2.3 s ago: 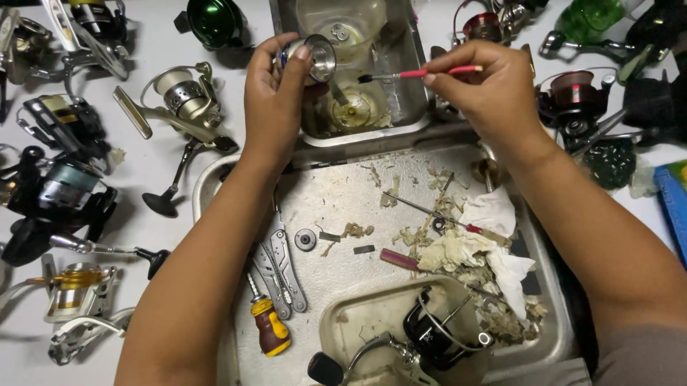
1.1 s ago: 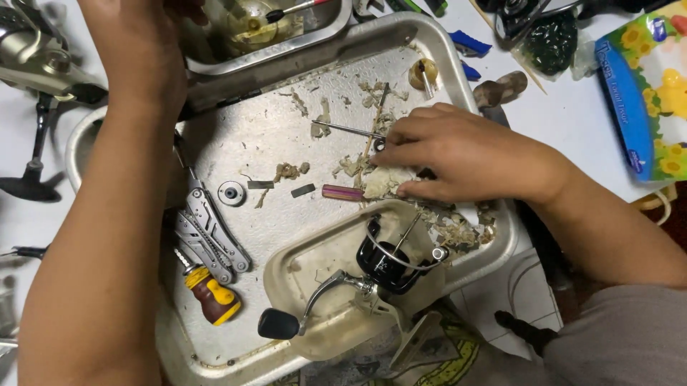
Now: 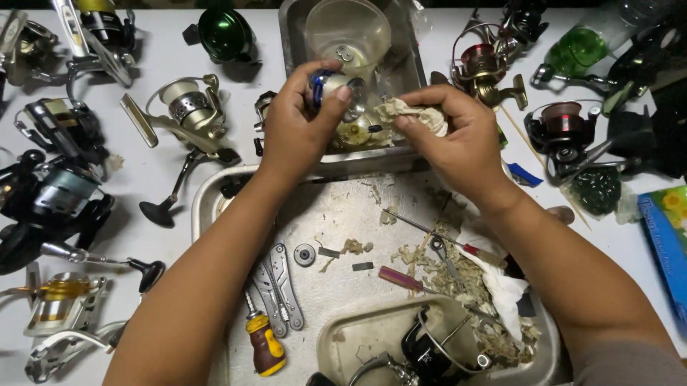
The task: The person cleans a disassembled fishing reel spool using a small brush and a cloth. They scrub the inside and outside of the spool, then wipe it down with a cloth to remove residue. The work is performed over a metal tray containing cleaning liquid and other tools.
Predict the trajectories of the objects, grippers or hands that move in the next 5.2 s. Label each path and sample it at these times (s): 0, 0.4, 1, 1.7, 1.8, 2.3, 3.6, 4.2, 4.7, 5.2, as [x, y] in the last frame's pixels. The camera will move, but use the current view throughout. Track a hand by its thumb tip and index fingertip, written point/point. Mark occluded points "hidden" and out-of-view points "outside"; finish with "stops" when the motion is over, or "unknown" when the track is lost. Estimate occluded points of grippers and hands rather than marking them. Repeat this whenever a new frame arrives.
silver and blue reel spool: [334, 92] [358, 115] [355, 116] [361, 111] [362, 112] [376, 101] [382, 105] [382, 110] [380, 113] [361, 94]
crumpled stained cloth: [416, 115] [413, 129] [400, 146] [409, 128] [406, 131] hidden [416, 130] [417, 134] [416, 138] [431, 122]
left hand: [348, 92]/[342, 71] [378, 117]/[366, 98] [378, 127]/[357, 100] [382, 126]/[362, 88] [384, 129]/[362, 88] [390, 117]/[378, 66] [384, 118]/[376, 69] [380, 137]/[379, 85] [379, 135]/[380, 95] [358, 106]/[360, 65]
right hand: [397, 122]/[401, 107] [386, 137]/[385, 123] [379, 144]/[371, 132] [386, 132]/[386, 126] [388, 135]/[385, 130] [389, 129]/[387, 116] [390, 129]/[392, 112] [387, 136]/[396, 112] [389, 140]/[398, 117] [408, 124]/[409, 112]

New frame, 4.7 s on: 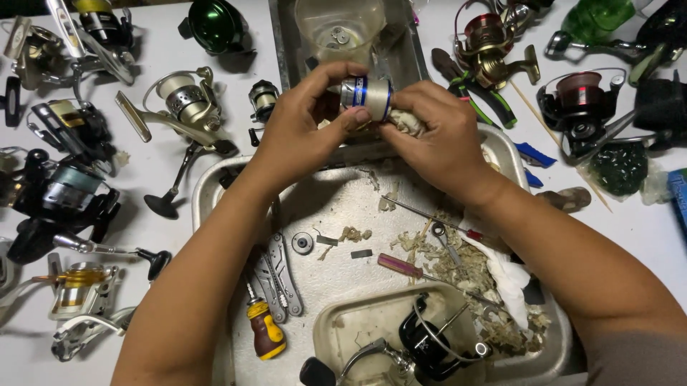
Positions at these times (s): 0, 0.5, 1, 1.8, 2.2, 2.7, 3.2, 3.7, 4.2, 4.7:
silver and blue reel spool: [366, 98] [342, 78] [357, 97] [357, 99] [350, 98] [348, 103] [345, 105] [359, 104] stops
crumpled stained cloth: [405, 121] [420, 104] [412, 106] [415, 105] [422, 103] [392, 112] [388, 136] [408, 132] [407, 131] [420, 114]
left hand: [365, 120]/[364, 78] [339, 91]/[341, 48] [340, 90]/[361, 65] [356, 103]/[366, 68] [362, 104]/[359, 65] [354, 93]/[354, 81] [362, 103]/[356, 85] [372, 118]/[365, 73] [376, 122]/[367, 73] [355, 84]/[363, 79]
right hand: [379, 125]/[386, 101] [397, 107]/[398, 95] [398, 107]/[386, 96] [405, 97]/[393, 96] [397, 103]/[396, 87] [386, 106]/[375, 103] [370, 135]/[367, 123] [383, 120]/[372, 116] [387, 117]/[376, 118] [394, 103]/[391, 93]

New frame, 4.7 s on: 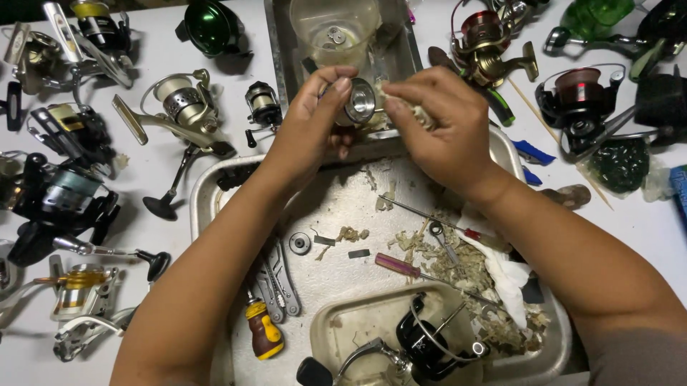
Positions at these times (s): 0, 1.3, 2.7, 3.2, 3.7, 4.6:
silver and blue reel spool: [353, 102] [359, 113] [340, 104] [346, 104] [338, 102] [351, 112]
crumpled stained cloth: [414, 113] [418, 121] [384, 135] [400, 124] [416, 114] [399, 129]
left hand: [348, 83]/[358, 78] [380, 113]/[371, 89] [359, 101]/[346, 86] [365, 107]/[350, 85] [323, 82]/[341, 73] [327, 94]/[347, 94]
right hand: [387, 102]/[384, 92] [386, 106]/[395, 113] [373, 121]/[366, 108] [377, 114]/[376, 110] [400, 99]/[395, 93] [373, 118]/[373, 109]

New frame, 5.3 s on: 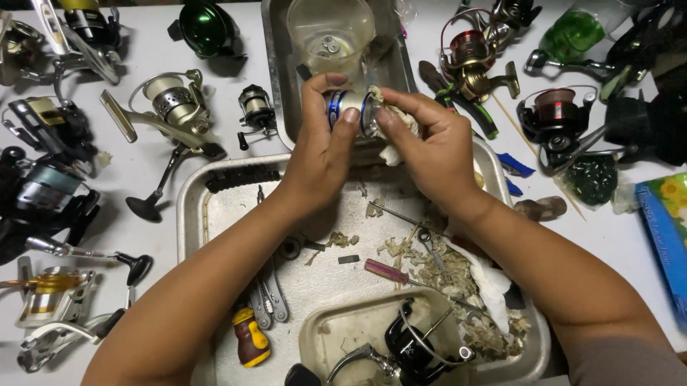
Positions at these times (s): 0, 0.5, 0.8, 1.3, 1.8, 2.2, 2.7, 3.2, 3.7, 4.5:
silver and blue reel spool: [353, 113] [362, 109] [358, 125] [364, 142] [371, 145] [386, 143] [395, 143] [394, 147] [402, 145] [369, 127]
crumpled stained cloth: [395, 124] [406, 122] [398, 137] [394, 142] [398, 148] [414, 140] [424, 139] [429, 149] [435, 150] [431, 116]
left hand: [352, 110]/[344, 79] [364, 121]/[354, 63] [350, 115]/[363, 100] [345, 91]/[372, 147] [356, 101]/[371, 156] [361, 113]/[389, 128] [373, 119]/[399, 144] [367, 126]/[402, 135] [374, 131]/[407, 140] [340, 102]/[373, 95]
right hand: [381, 117]/[380, 91] [374, 129]/[385, 91] [362, 153]/[384, 103] [355, 167]/[375, 117] [356, 164]/[380, 124] [380, 139]/[395, 121] [391, 143]/[403, 121] [389, 153]/[406, 128] [393, 149]/[412, 134] [445, 70]/[425, 96]

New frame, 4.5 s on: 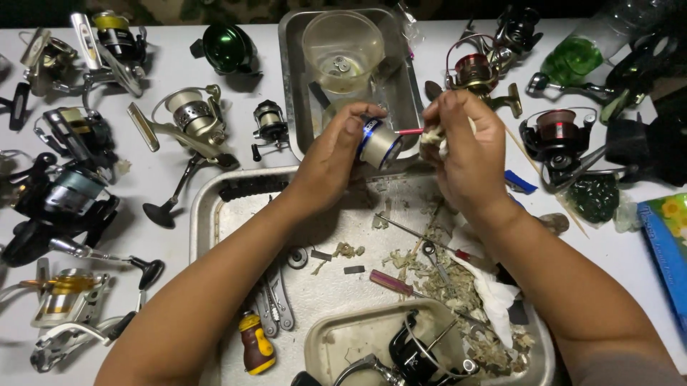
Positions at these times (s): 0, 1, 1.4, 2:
silver and blue reel spool: [377, 144] [376, 135] [393, 151] [392, 160]
crumpled stained cloth: [436, 135] [410, 138] [414, 129] [423, 168]
left hand: [351, 121]/[381, 114] [380, 146]/[382, 100] [401, 183]/[393, 110] [400, 183]/[397, 132]
right hand: [449, 94]/[430, 116] [390, 127]/[388, 115] [409, 107]/[400, 104] [393, 128]/[380, 121]

